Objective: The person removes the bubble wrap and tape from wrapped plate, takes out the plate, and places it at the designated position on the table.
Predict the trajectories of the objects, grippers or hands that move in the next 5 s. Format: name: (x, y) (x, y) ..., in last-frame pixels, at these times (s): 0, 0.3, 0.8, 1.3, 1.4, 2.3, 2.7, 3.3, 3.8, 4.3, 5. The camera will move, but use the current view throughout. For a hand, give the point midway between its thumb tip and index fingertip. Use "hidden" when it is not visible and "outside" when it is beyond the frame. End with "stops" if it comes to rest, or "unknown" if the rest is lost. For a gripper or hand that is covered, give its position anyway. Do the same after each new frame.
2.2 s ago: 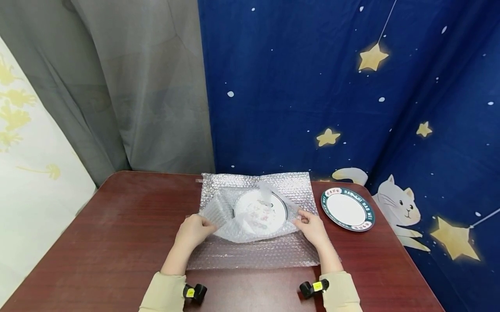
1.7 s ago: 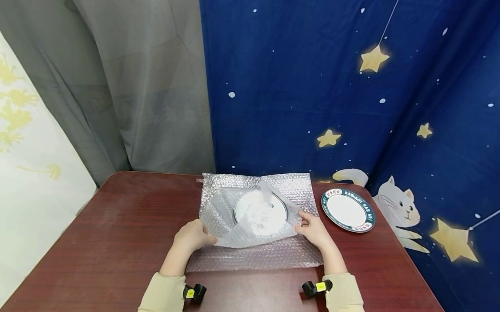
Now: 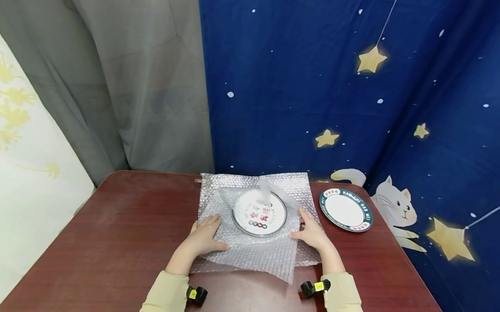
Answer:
left hand: (220, 233) (220, 232) (219, 221) (221, 217) (222, 216) (228, 206) (228, 198) (228, 193) (227, 192) (224, 196) (221, 205)

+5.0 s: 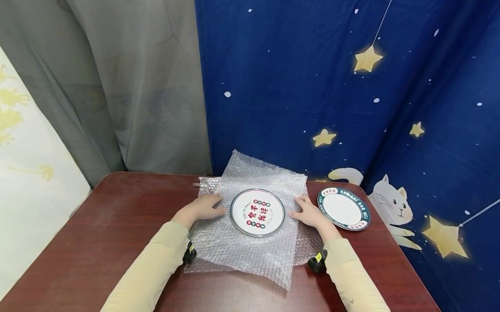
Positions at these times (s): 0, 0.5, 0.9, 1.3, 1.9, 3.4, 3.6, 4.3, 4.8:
left hand: (219, 204) (217, 214) (216, 223) (217, 229) (217, 234) unknown
right hand: (288, 206) (288, 210) (290, 213) (290, 215) (283, 215) (277, 220) stops

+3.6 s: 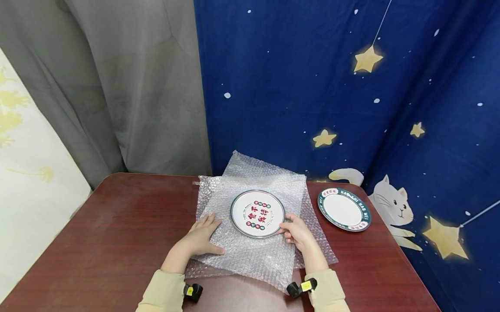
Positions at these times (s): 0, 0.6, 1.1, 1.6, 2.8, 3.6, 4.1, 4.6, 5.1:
white plate with red characters: (257, 214) (257, 214) (257, 214) (260, 211) (278, 203) (294, 200) (303, 198) (316, 196) (325, 198)
right hand: (276, 221) (275, 222) (275, 223) (277, 222) (295, 215) (308, 214) (315, 214) (326, 214) (334, 216)

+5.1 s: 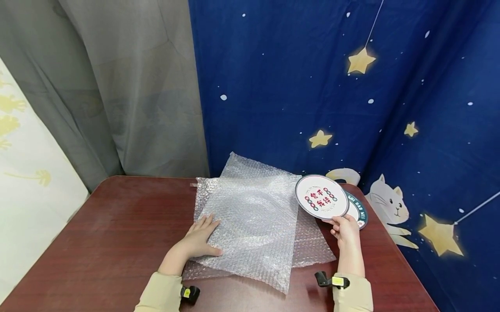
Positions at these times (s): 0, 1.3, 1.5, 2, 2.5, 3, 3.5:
white plate with red characters: (322, 198) (335, 204) (338, 205) (341, 207) stops
right hand: (331, 215) (343, 222) (347, 223) (346, 225) (347, 225) (352, 225) (355, 227)

